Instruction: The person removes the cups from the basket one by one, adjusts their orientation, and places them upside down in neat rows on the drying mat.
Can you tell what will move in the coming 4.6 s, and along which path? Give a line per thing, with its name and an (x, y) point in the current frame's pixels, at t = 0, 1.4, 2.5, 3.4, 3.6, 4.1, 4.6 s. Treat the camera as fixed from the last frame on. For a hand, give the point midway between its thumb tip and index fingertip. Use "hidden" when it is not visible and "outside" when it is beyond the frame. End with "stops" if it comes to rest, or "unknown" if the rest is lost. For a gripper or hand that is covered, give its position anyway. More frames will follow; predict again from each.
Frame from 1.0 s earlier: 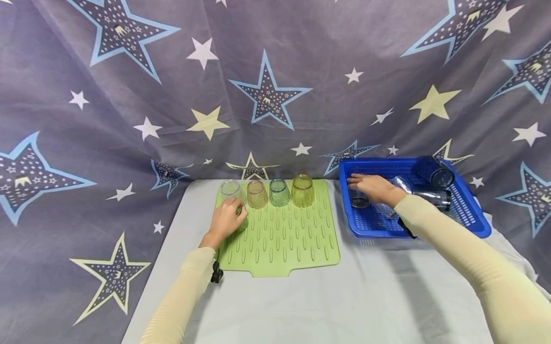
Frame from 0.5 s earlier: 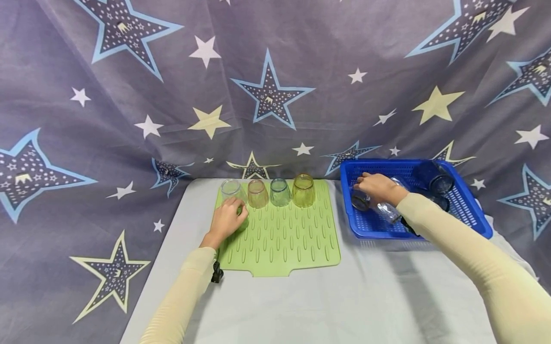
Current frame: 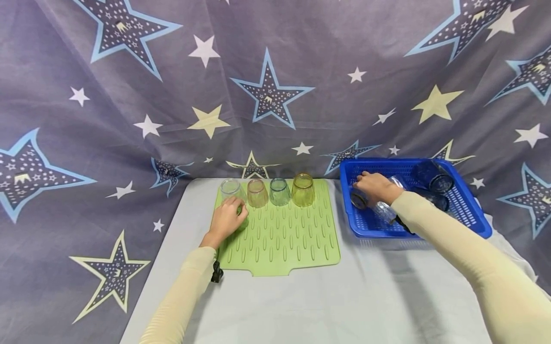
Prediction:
amber glass cup: (361, 197) (365, 185) (369, 172) (356, 173) (355, 173) (346, 174) (331, 176)
left hand: (238, 206) (238, 207) (238, 207) (239, 207) (239, 206) (254, 188) (300, 163)
right hand: (354, 198) (358, 183) (365, 166) (353, 166) (351, 167) (342, 167) (327, 169)

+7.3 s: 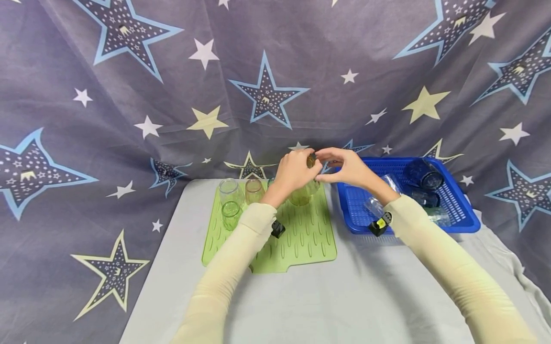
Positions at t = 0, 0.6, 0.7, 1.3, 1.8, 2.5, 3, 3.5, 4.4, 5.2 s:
amber glass cup: (310, 174) (284, 185) (281, 187) (267, 199) (263, 209) (261, 214) stops
pale amber glass cup: (376, 208) (376, 208) (376, 208) (376, 208) (379, 205) (373, 200) (368, 196) (364, 197) stops
left hand: (309, 158) (285, 173) (282, 175) (268, 186) (264, 197) (263, 202) (263, 205) stops
right hand: (310, 166) (337, 173) (342, 177) (360, 194) (370, 202) (366, 201) (360, 192) (355, 196) stops

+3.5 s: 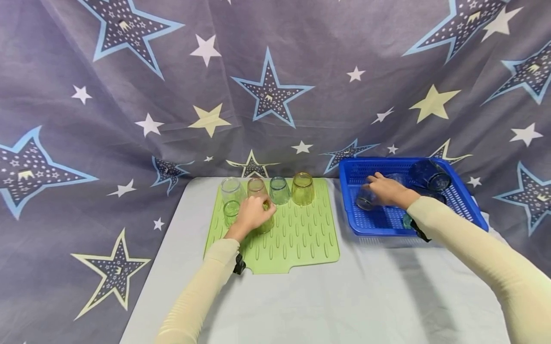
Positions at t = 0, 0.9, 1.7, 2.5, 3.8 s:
pale amber glass cup: (368, 198) (367, 198) (368, 197) (368, 191) (359, 167)
right hand: (359, 196) (358, 198) (359, 198) (358, 189) (353, 164)

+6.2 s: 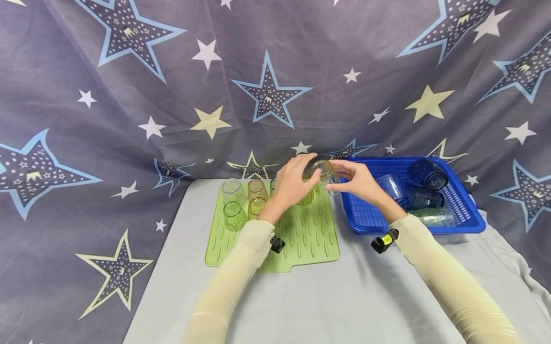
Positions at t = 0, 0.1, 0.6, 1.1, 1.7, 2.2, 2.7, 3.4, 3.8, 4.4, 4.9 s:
pale amber glass cup: (324, 177) (323, 177) (325, 178) (322, 178) (306, 182) (291, 192) (288, 204) (286, 209) stops
light blue glass cup: (391, 187) (391, 187) (391, 187) (391, 187) (391, 187) (391, 187) (391, 187) (389, 191) (383, 191) (377, 192) (374, 192)
left hand: (311, 162) (316, 162) (326, 164) (320, 165) (307, 166) (291, 181) (287, 194) (287, 201) (288, 203) stops
right hand: (320, 174) (319, 175) (316, 178) (313, 177) (324, 164) (357, 167) (378, 182) (378, 185) (373, 186) (369, 188) (367, 192)

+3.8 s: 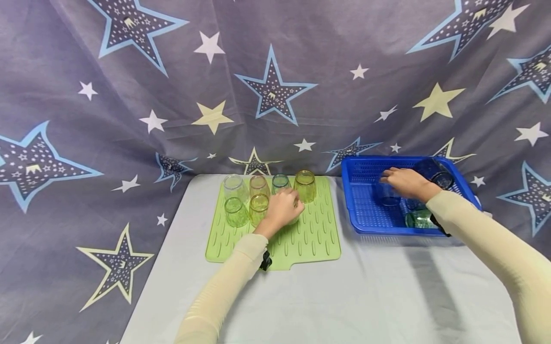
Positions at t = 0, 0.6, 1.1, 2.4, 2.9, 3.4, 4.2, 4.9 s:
light blue glass cup: (388, 192) (382, 193) (378, 193) (380, 193) (378, 186) (380, 164) (353, 162) (338, 179)
left hand: (291, 201) (291, 202) (291, 204) (291, 204) (291, 204) (292, 206) (302, 178) (339, 159)
right hand: (377, 185) (373, 187) (371, 191) (375, 194) (372, 183) (376, 162) (351, 159) (333, 176)

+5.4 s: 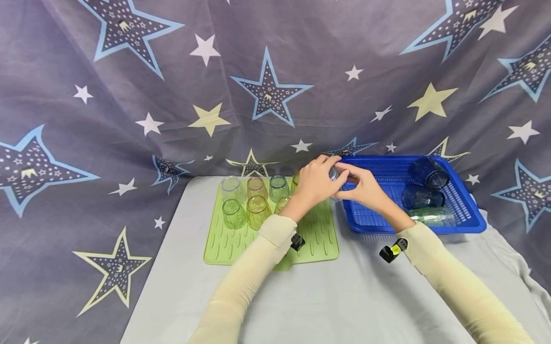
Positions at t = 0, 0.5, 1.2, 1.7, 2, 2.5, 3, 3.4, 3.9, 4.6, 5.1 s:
light blue glass cup: (333, 181) (329, 186) (318, 207) (314, 209) (313, 210) (312, 210) (312, 210) (312, 210) (312, 211) stops
tall dark glass cup: (429, 174) (429, 174) (426, 172) (425, 171) (424, 171) (423, 169) (418, 163) (407, 152) (387, 150) (344, 170) (338, 177)
left hand: (335, 165) (324, 172) (318, 193) (316, 199) (315, 200) (314, 200) (314, 198) (314, 198) (317, 193) (340, 164) (335, 169)
right hand: (325, 178) (353, 156) (418, 164) (423, 175) (426, 178) (423, 175) (414, 167) (405, 154) (382, 151) (336, 170) (326, 181)

